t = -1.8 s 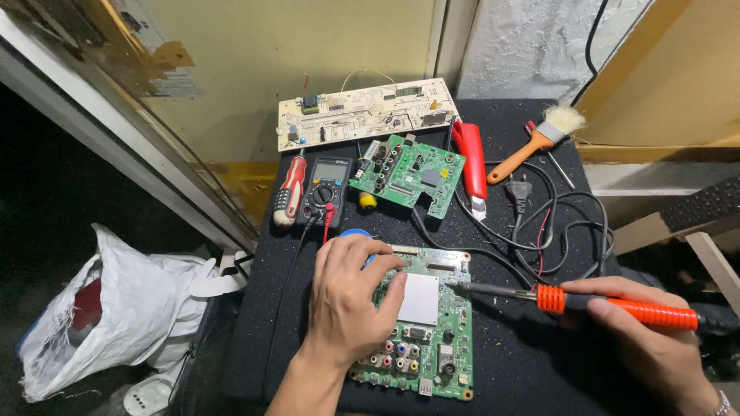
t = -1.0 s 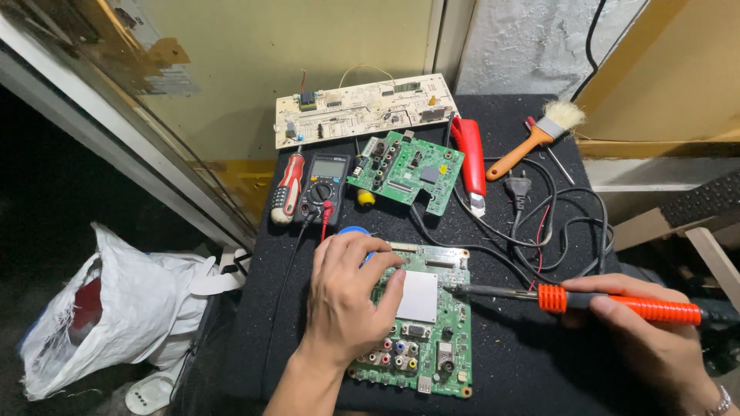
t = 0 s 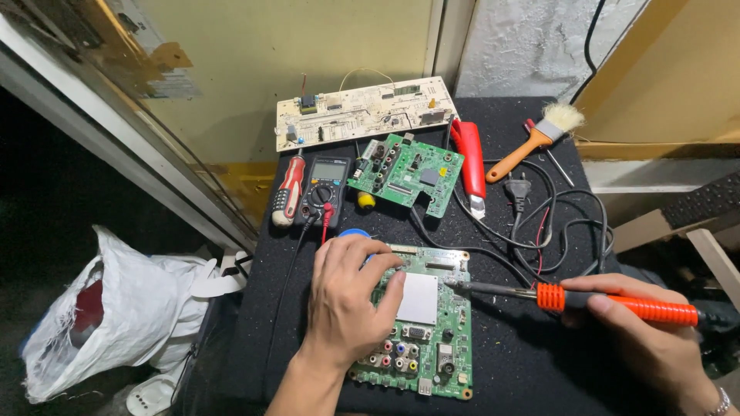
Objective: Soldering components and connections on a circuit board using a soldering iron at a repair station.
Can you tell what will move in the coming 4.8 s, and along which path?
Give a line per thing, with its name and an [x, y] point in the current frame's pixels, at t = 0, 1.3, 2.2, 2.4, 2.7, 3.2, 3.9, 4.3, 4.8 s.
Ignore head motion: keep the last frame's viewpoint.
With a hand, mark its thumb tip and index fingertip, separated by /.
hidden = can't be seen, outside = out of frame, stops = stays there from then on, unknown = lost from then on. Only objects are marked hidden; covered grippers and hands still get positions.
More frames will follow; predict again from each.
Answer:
orange-handled soldering iron: [567, 299] [592, 270] [591, 257] [594, 258] [589, 262] [594, 260] [568, 285] [572, 291] [572, 292]
right hand: [589, 300]/[567, 288] [627, 268]/[594, 253] [626, 256]/[589, 246] [632, 255]/[592, 248] [622, 259]/[586, 253] [631, 256]/[591, 252] [590, 291]/[569, 273] [592, 294]/[571, 278] [592, 296]/[570, 280]

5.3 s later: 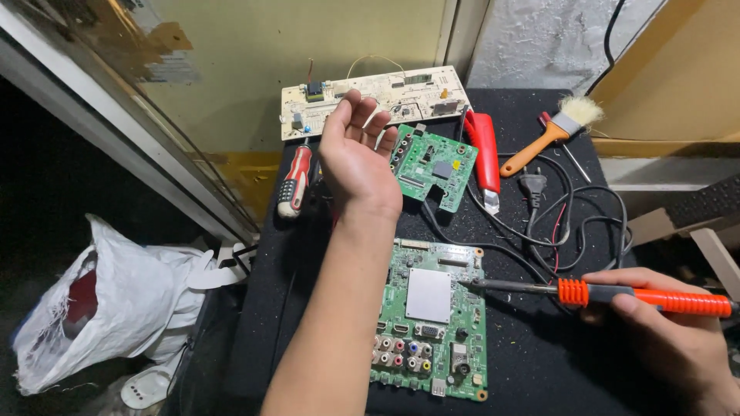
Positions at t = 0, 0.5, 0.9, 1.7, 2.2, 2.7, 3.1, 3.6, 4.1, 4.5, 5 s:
left hand: [345, 108]/[356, 92] [388, 107]/[392, 98] [466, 181]/[457, 151] [457, 195]/[453, 165] [452, 195]/[452, 168] [448, 192]/[451, 171] [446, 192]/[452, 171] [453, 196]/[452, 171] stops

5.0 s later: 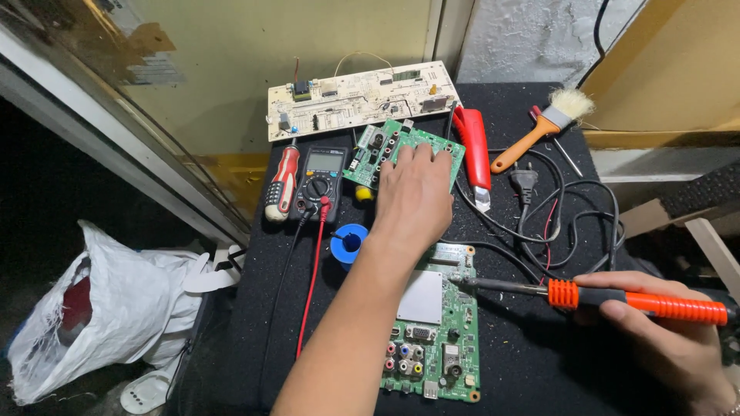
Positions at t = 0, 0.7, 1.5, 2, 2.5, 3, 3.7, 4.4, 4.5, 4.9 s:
orange-handled soldering iron: [579, 296] [580, 296] [580, 298] [583, 297] [584, 296] [587, 299] [604, 290] outside [733, 266] [719, 342]
left hand: [447, 194]/[444, 165] [447, 193]/[443, 166] [446, 193]/[443, 167] [446, 193]/[444, 167] [447, 193]/[444, 167] [448, 195]/[444, 166] [450, 194]/[447, 166] [507, 273]/[507, 250] [481, 305]/[476, 281] [464, 290]/[460, 276]
right hand: [603, 305]/[584, 286] [604, 306]/[583, 288] [605, 307]/[584, 288] [607, 306]/[587, 285] [611, 305]/[589, 284] [612, 308]/[590, 289] [632, 296]/[603, 278] outside outside/[738, 269] [726, 345]/[733, 330]

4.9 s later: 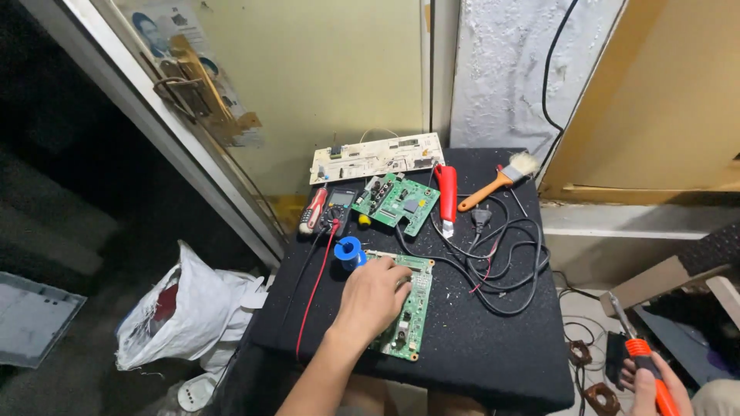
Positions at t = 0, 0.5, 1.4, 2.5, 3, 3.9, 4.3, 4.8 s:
orange-handled soldering iron: [642, 358] [688, 377] [583, 320] [501, 296] [507, 323] [503, 334] [505, 336] [500, 330]
left hand: [407, 282]/[407, 273] [386, 283]/[403, 276] [395, 289]/[403, 272] [387, 278]/[382, 282] [373, 275]/[383, 273] [381, 267]/[386, 267] stops
right hand: [641, 358]/[659, 351] [709, 374]/[697, 365] [585, 341]/[611, 322] [513, 302]/[508, 287] [520, 327]/[513, 314] [517, 342]/[509, 324] [518, 350]/[510, 327] [512, 339]/[504, 322]

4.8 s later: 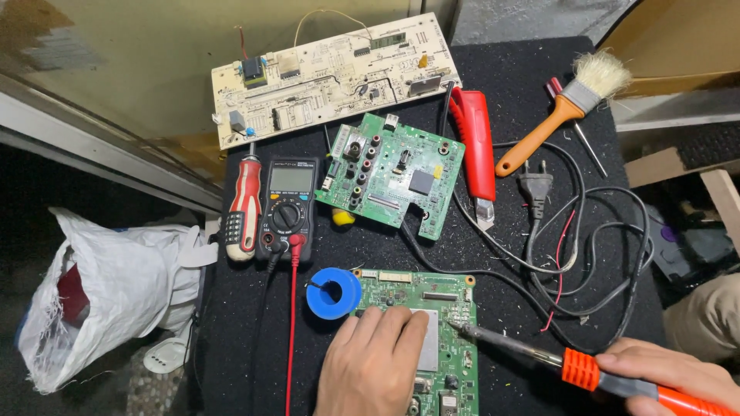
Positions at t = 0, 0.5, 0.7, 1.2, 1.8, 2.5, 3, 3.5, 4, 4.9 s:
right hand: [630, 404]/[601, 360] [639, 405]/[609, 356] [633, 401]/[604, 355] [620, 401]/[599, 360] [614, 405]/[590, 361] [624, 398]/[601, 359] [618, 404]/[596, 361] [614, 403]/[596, 359] [613, 403]/[593, 359] [615, 391]/[598, 350]

